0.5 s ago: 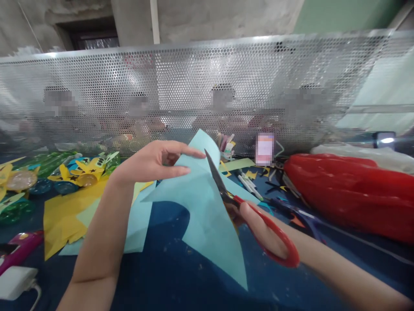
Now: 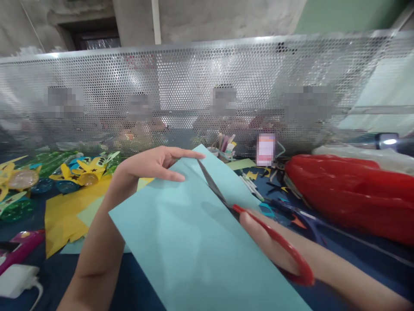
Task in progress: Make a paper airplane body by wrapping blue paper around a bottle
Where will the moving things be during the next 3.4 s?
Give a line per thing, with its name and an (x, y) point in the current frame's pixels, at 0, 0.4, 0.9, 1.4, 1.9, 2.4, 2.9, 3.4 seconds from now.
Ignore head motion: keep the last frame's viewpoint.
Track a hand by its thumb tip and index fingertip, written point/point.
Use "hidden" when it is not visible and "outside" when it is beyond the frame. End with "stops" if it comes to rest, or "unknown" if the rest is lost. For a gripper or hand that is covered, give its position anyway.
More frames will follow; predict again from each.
red-handled scissors: (249, 218) (235, 218) (231, 218) stops
light blue paper sheet: (197, 238) (190, 237) stops
left hand: (186, 182)/(205, 157) (184, 189)/(207, 161) (184, 190)/(207, 162) (183, 190)/(206, 162) (183, 191)/(206, 162) (182, 190)/(206, 161) (183, 185)/(206, 159) (183, 186)/(204, 158)
right hand: (232, 208)/(232, 235) (219, 211)/(227, 234) (219, 213)/(229, 231) (220, 214)/(230, 230) (220, 216)/(231, 232) (220, 217)/(231, 232) (220, 219)/(232, 232) (221, 220)/(229, 235)

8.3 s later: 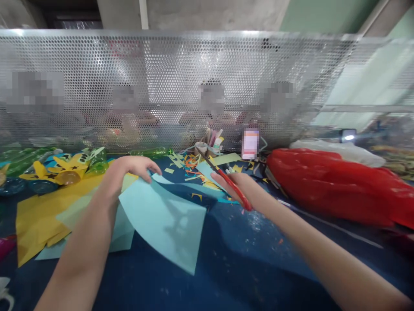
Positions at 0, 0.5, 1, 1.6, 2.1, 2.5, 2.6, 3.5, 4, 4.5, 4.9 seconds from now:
red-handled scissors: (228, 181) (250, 177) (255, 181) (249, 183) stops
light blue paper sheet: (165, 220) (142, 208) (154, 209) stops
light blue paper strip: (184, 185) (152, 187) (175, 157) (189, 203) (187, 208) (185, 200) (182, 193) (184, 191) (185, 189) (191, 198) (208, 172)
left hand: (148, 182)/(162, 177) (124, 177)/(130, 170) (169, 137)/(172, 119) (185, 177)/(182, 173) (181, 173)/(177, 172) (179, 172)/(176, 171) (179, 172)/(176, 171) (179, 169)/(181, 177) (177, 168)/(181, 176) (180, 178)/(178, 166) (176, 176)/(176, 175)
right hand: (210, 175)/(227, 192) (246, 175)/(253, 176) (249, 172)/(253, 171) (195, 209)/(186, 205) (194, 213)/(187, 208) (194, 216)/(188, 211) (194, 205)/(192, 205) (196, 196)/(200, 197) (196, 194)/(202, 193) (197, 197)/(198, 200) (225, 175)/(216, 174)

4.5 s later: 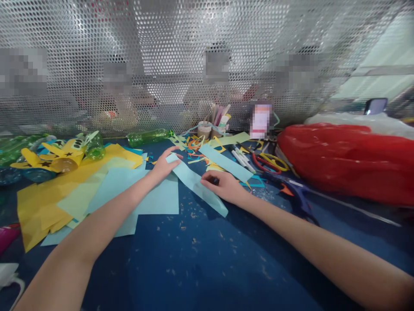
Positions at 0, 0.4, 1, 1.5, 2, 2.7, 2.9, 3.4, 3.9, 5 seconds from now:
light blue paper sheet: (155, 195) (155, 195) (147, 194) (147, 194) (151, 189) (191, 168) (191, 156) (208, 143) (209, 173) (199, 174)
light blue paper strip: (197, 184) (215, 153) (233, 159) stops
green plastic bottle: (151, 137) (151, 137) (151, 137) (151, 137) (151, 137) (151, 137) (151, 137) (157, 130) (183, 150) (168, 161)
left hand: (182, 161)/(180, 148) (178, 160)/(178, 158) (163, 184)/(166, 174) (163, 184)/(169, 172) (170, 174)/(178, 159) (145, 142)/(134, 127) (140, 147)/(134, 128) (148, 141)/(140, 130) (176, 158)/(169, 151) (178, 162)/(174, 154)
right hand: (201, 181)/(202, 183) (232, 156)/(221, 155) (211, 169)/(207, 166) (202, 180)/(200, 176) (199, 183)/(196, 174) (206, 171)/(204, 166) (210, 168)/(211, 166) (225, 151)/(224, 155) (214, 158)/(215, 166) (213, 164)/(215, 161)

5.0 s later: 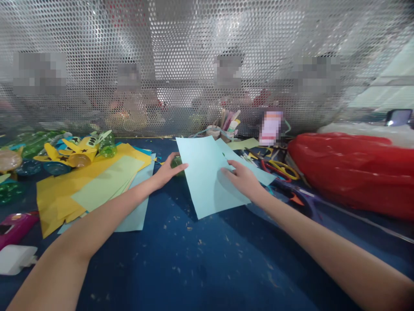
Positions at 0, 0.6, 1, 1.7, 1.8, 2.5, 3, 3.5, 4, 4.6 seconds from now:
light blue paper sheet: (210, 175) (212, 166) (217, 161) (209, 169) (206, 173) (212, 184) (227, 177) (223, 159) (216, 172) (222, 181)
green plastic bottle: (177, 162) (181, 156) (180, 153) (182, 152) (182, 152) (193, 160) (205, 173) (250, 144) (234, 163) (225, 175)
left hand: (187, 163)/(183, 156) (190, 164)/(190, 146) (191, 156)/(190, 140) (190, 156)/(191, 144) (189, 156)/(190, 143) (203, 172)/(194, 148) (223, 198)/(207, 155) (193, 153)/(171, 130) (194, 157)/(192, 172) (206, 160)/(204, 176)
right hand: (222, 168)/(223, 165) (215, 176)/(211, 152) (217, 179)/(219, 145) (211, 191)/(212, 164) (213, 193)/(211, 167) (214, 185)/(220, 153) (215, 188)/(215, 156) (237, 152)/(236, 139) (227, 165)/(218, 151) (224, 177)/(205, 167)

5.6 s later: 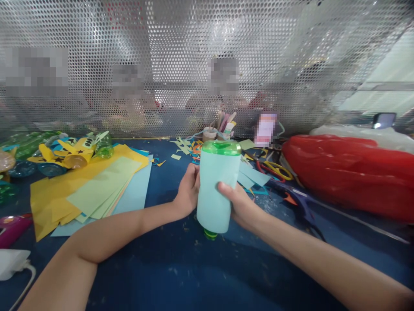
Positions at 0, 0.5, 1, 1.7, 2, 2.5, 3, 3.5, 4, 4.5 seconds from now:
light blue paper sheet: (217, 190) (220, 177) (219, 177) (209, 170) (205, 169) (202, 174) (204, 178) (206, 181) stops
green plastic bottle: (217, 184) (222, 174) (219, 173) (209, 171) (205, 171) (201, 176) (202, 182) (204, 185) stops
left hand: (207, 172)/(207, 172) (191, 157)/(197, 168) (235, 188)/(220, 161) (215, 165)/(205, 152) (209, 159)/(204, 153) (211, 165)/(209, 160) (210, 164)/(215, 166) (216, 169)/(211, 162) (222, 167)/(212, 154) (225, 171)/(214, 156)
right hand: (214, 184)/(202, 173) (217, 166)/(210, 164) (237, 164)/(213, 157) (213, 171)/(214, 152) (217, 172)/(211, 153) (220, 168)/(217, 155) (214, 174)/(221, 143) (213, 176)/(218, 144) (223, 170)/(220, 146) (224, 161)/(223, 149)

